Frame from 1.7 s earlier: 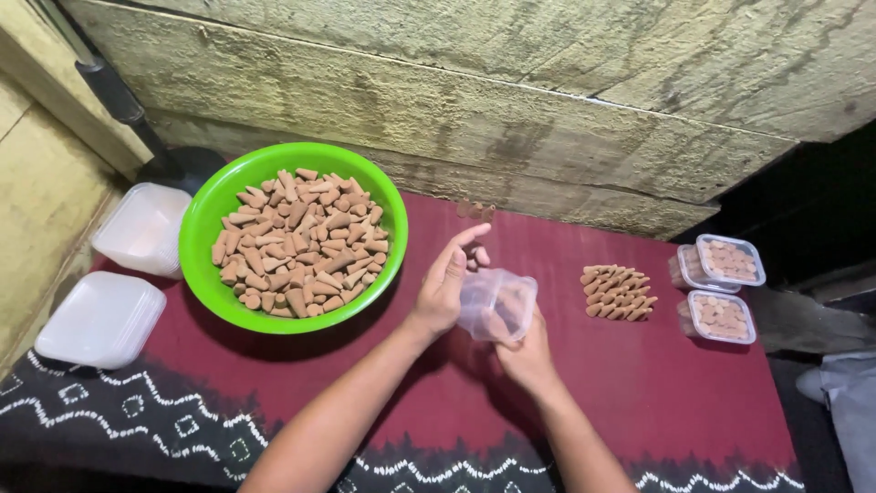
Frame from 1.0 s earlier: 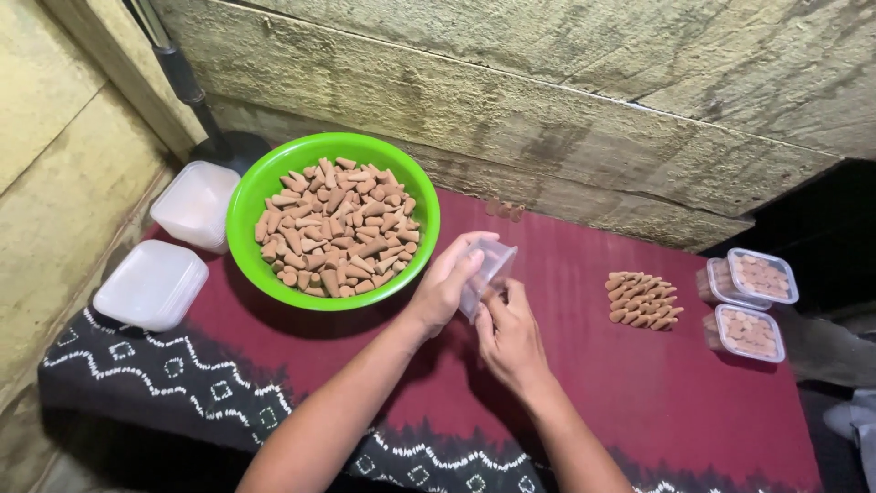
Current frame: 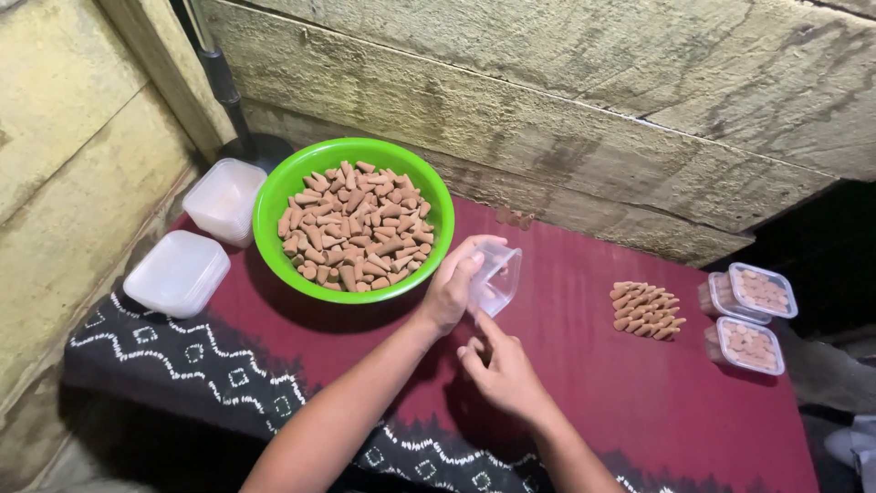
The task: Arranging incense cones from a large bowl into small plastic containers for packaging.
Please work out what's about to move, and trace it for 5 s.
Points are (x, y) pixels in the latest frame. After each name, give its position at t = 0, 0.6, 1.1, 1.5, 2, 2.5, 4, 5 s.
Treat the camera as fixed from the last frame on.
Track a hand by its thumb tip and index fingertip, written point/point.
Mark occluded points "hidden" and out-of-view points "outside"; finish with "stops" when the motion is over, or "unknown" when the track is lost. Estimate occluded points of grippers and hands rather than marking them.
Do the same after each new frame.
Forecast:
clear plastic container: (493, 278) (502, 271) (511, 274) (522, 269) (539, 263) stops
left hand: (480, 257)/(505, 245) (475, 242)/(515, 219) (479, 243)/(528, 229) (519, 242)/(531, 234) (522, 242)/(542, 226) (527, 247)/(542, 228) (533, 244)/(547, 236) (527, 233)/(558, 223)
right hand: (462, 349)/(459, 304) (527, 318)/(523, 288) (510, 312)/(504, 285) (531, 305)/(528, 272) (485, 321)/(490, 285) (534, 318)/(543, 264) (551, 301)/(558, 301) (510, 323)/(515, 313)

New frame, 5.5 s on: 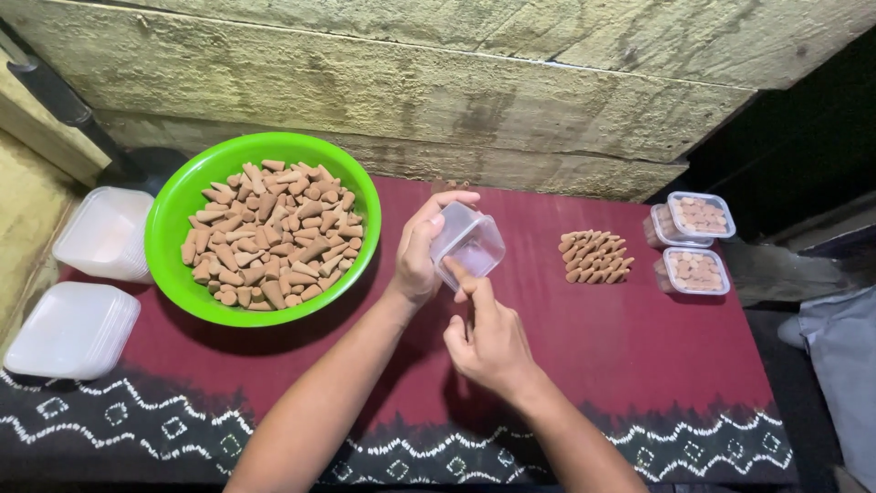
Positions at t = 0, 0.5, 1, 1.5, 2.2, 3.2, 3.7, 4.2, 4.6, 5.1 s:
clear plastic container: (467, 245) (469, 245) (471, 244) (459, 263) (440, 269) (450, 280) (456, 263) (458, 257) (459, 260) (466, 266)
left hand: (439, 218)/(473, 196) (435, 215)/(469, 194) (436, 210)/(473, 194) (423, 214)/(470, 216) (399, 205)/(452, 218) (436, 216)/(480, 239) (429, 198)/(475, 218) (419, 211)/(467, 211) (415, 211)/(473, 217) (406, 215)/(468, 213)
right hand: (451, 322)/(458, 301) (455, 326)/(462, 311) (453, 325)/(457, 304) (446, 306)/(440, 278) (451, 284)/(437, 259) (466, 284)/(462, 250) (459, 331)/(439, 294) (465, 329)/(458, 273) (431, 339)/(436, 282) (496, 284)/(503, 268)

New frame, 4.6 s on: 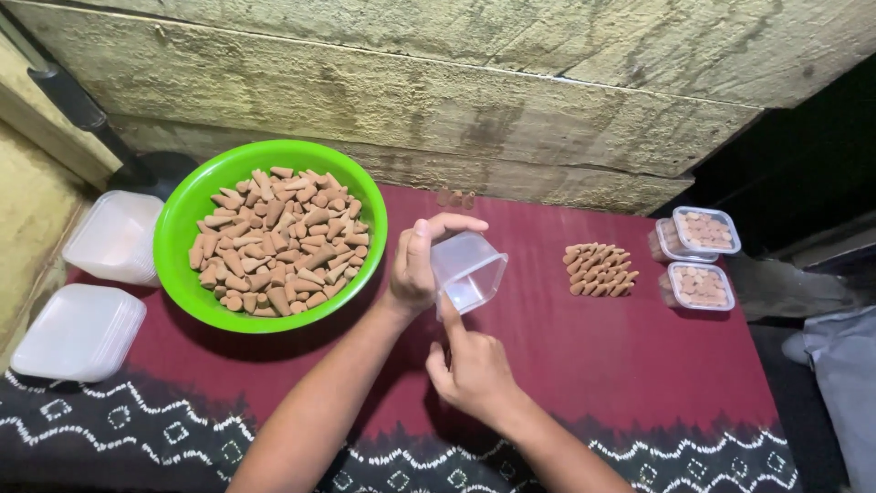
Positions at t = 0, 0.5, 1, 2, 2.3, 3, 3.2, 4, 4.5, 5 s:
clear plastic container: (468, 273) (473, 278) (494, 291) (534, 312) (547, 318) stops
brown incense cone: hidden (624, 288) (624, 288) (624, 288) (624, 288) (634, 288) (633, 289) (663, 287) hidden hidden
brown incense cone: hidden hidden hidden (582, 288) (582, 288) hidden hidden (566, 258) hidden hidden
left hand: (426, 223)/(482, 230) (415, 226)/(477, 225) (443, 232)/(488, 246) (522, 341)/(536, 273) (554, 288)/(558, 271) (577, 285)/(582, 275) (577, 285)/(581, 276) (562, 268)/(566, 261) (514, 299)/(515, 294) (511, 290)/(515, 291)
right hand: (436, 349)/(442, 292) (502, 296)/(510, 280) (536, 284)/(542, 277) (601, 320)/(590, 312) (653, 312)/(647, 299) (633, 291)/(634, 285) (633, 291)/(637, 289) (672, 295)/(677, 291) (542, 310)/(549, 305) (531, 307)/(535, 300)

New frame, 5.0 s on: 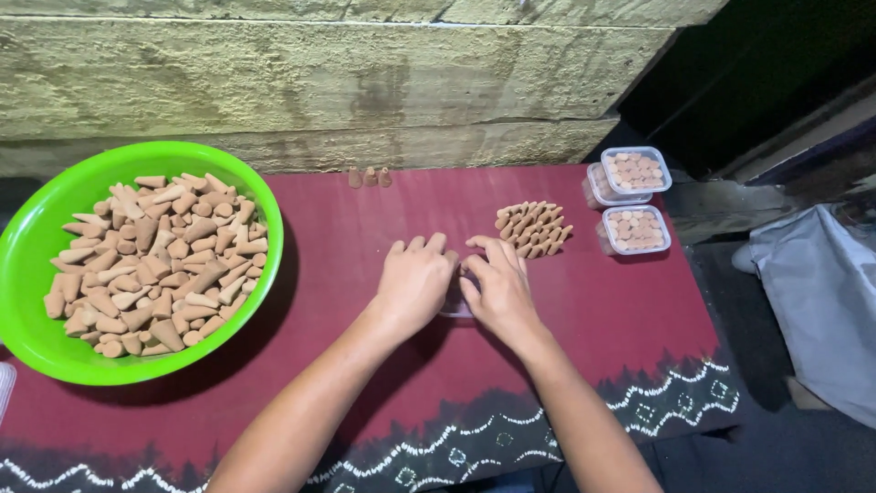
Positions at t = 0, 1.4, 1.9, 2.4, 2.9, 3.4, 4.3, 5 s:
brown incense cone: (554, 246) hidden (556, 248) (558, 249) (572, 251) (491, 276) hidden hidden
brown incense cone: (525, 251) (525, 251) hidden hidden hidden (463, 268) hidden hidden
left hand: (439, 269)/(444, 270) (495, 250)/(497, 243) (532, 241)/(533, 237) (537, 233)/(534, 238) (521, 252)/(521, 247) (460, 272)/(461, 265) (457, 272)/(465, 268) (469, 259)/(459, 259)
right hand: (465, 283)/(466, 275) (549, 256)/(553, 264) (561, 251)/(562, 239) (561, 254)/(562, 244) (579, 256)/(580, 248) (500, 279)/(497, 272) (485, 282)/(483, 273) (504, 279)/(511, 282)

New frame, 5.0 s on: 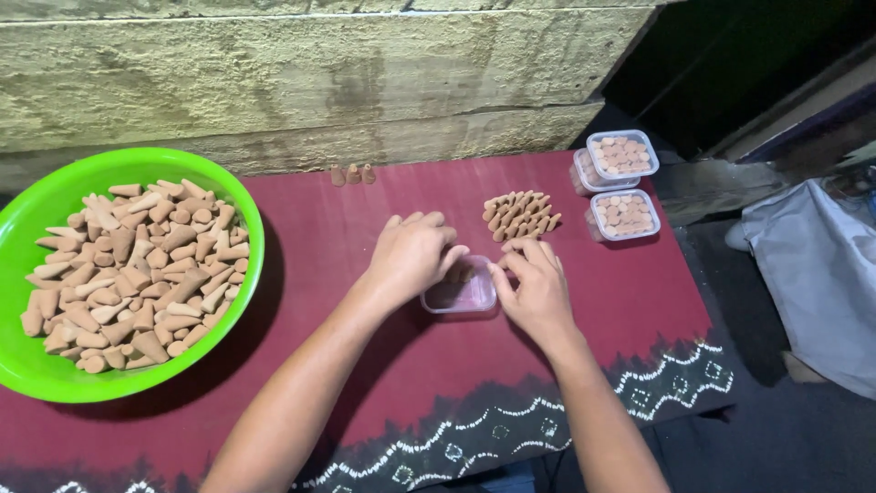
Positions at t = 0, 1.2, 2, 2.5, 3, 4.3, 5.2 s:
brown incense cone: hidden (555, 243) (504, 261) (449, 276) hidden hidden hidden
brown incense cone: hidden hidden (457, 259) (438, 277) hidden hidden hidden
brown incense cone: hidden hidden (498, 234) (498, 234) (498, 234) hidden (481, 225)
left hand: (456, 252)/(447, 252) (540, 222)/(540, 229) (451, 261)/(450, 250) (426, 288)/(432, 281) (423, 278)/(431, 272) (490, 237)/(497, 224) (478, 232)/(481, 224)
right hand: (492, 270)/(500, 273) (548, 247)/(548, 234) (517, 263)/(512, 253) (453, 293)/(452, 287) (451, 290)/(448, 282) (566, 232)/(564, 213) (562, 238)/(568, 232)

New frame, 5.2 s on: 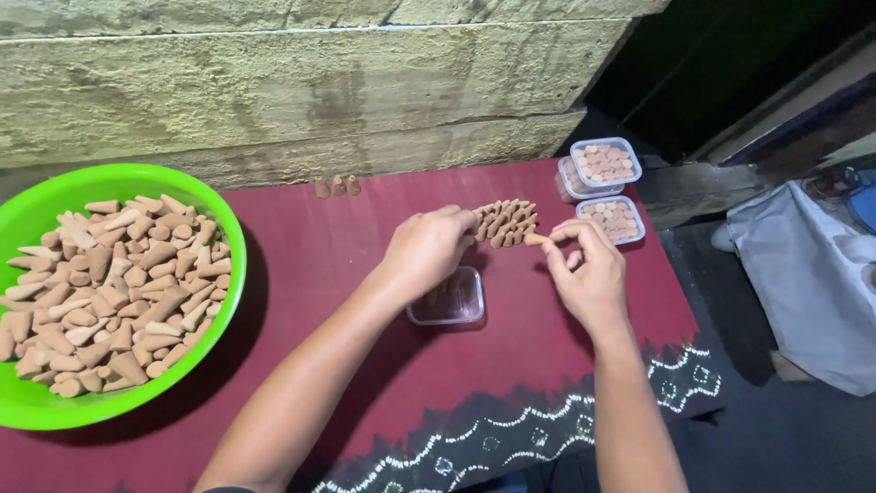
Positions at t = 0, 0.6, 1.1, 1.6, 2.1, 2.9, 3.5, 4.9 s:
brown incense cone: (537, 240) (461, 283) hidden hidden hidden hidden hidden hidden
brown incense cone: hidden (527, 234) (527, 234) (527, 234) (527, 234) (531, 234) (543, 249) hidden
left hand: (465, 242)/(468, 234) (437, 294)/(445, 289) (442, 282)/(446, 283) (434, 289)/(443, 284) (448, 276)/(438, 276) (500, 230)/(509, 227) (473, 241)/(473, 235) (421, 297)/(423, 298)
right hand: (549, 247)/(554, 241) (466, 298)/(468, 290) (467, 297)/(465, 285) (470, 301)/(464, 283) (477, 290)/(481, 291) (538, 242)/(533, 227) (554, 254)/(551, 234) (446, 311)/(440, 302)

